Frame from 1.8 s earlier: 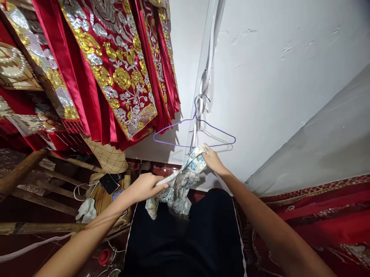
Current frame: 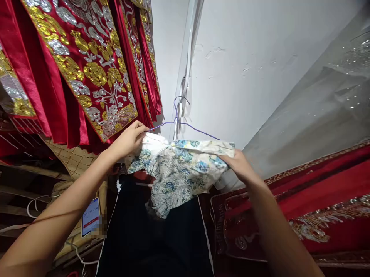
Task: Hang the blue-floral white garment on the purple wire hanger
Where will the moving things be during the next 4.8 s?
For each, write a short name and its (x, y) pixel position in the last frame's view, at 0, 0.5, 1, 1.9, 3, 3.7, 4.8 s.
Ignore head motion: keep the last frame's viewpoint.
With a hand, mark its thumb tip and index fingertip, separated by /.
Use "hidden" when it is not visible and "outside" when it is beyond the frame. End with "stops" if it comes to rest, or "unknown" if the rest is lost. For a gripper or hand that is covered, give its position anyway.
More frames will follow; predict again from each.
blue-floral white garment: (178, 171) (183, 169) (172, 167) (140, 183) (161, 165) (173, 158) (172, 164)
purple wire hanger: (177, 132) (177, 128) (174, 130) (170, 146) (181, 130) stops
left hand: (144, 135)/(150, 133) (142, 130)/(145, 126) (145, 132)/(147, 131) (157, 149)/(161, 150) (155, 187)/(155, 183) (174, 194)/(175, 196) (171, 140)/(172, 138)
right hand: (217, 155)/(215, 150) (225, 152)/(220, 153) unknown

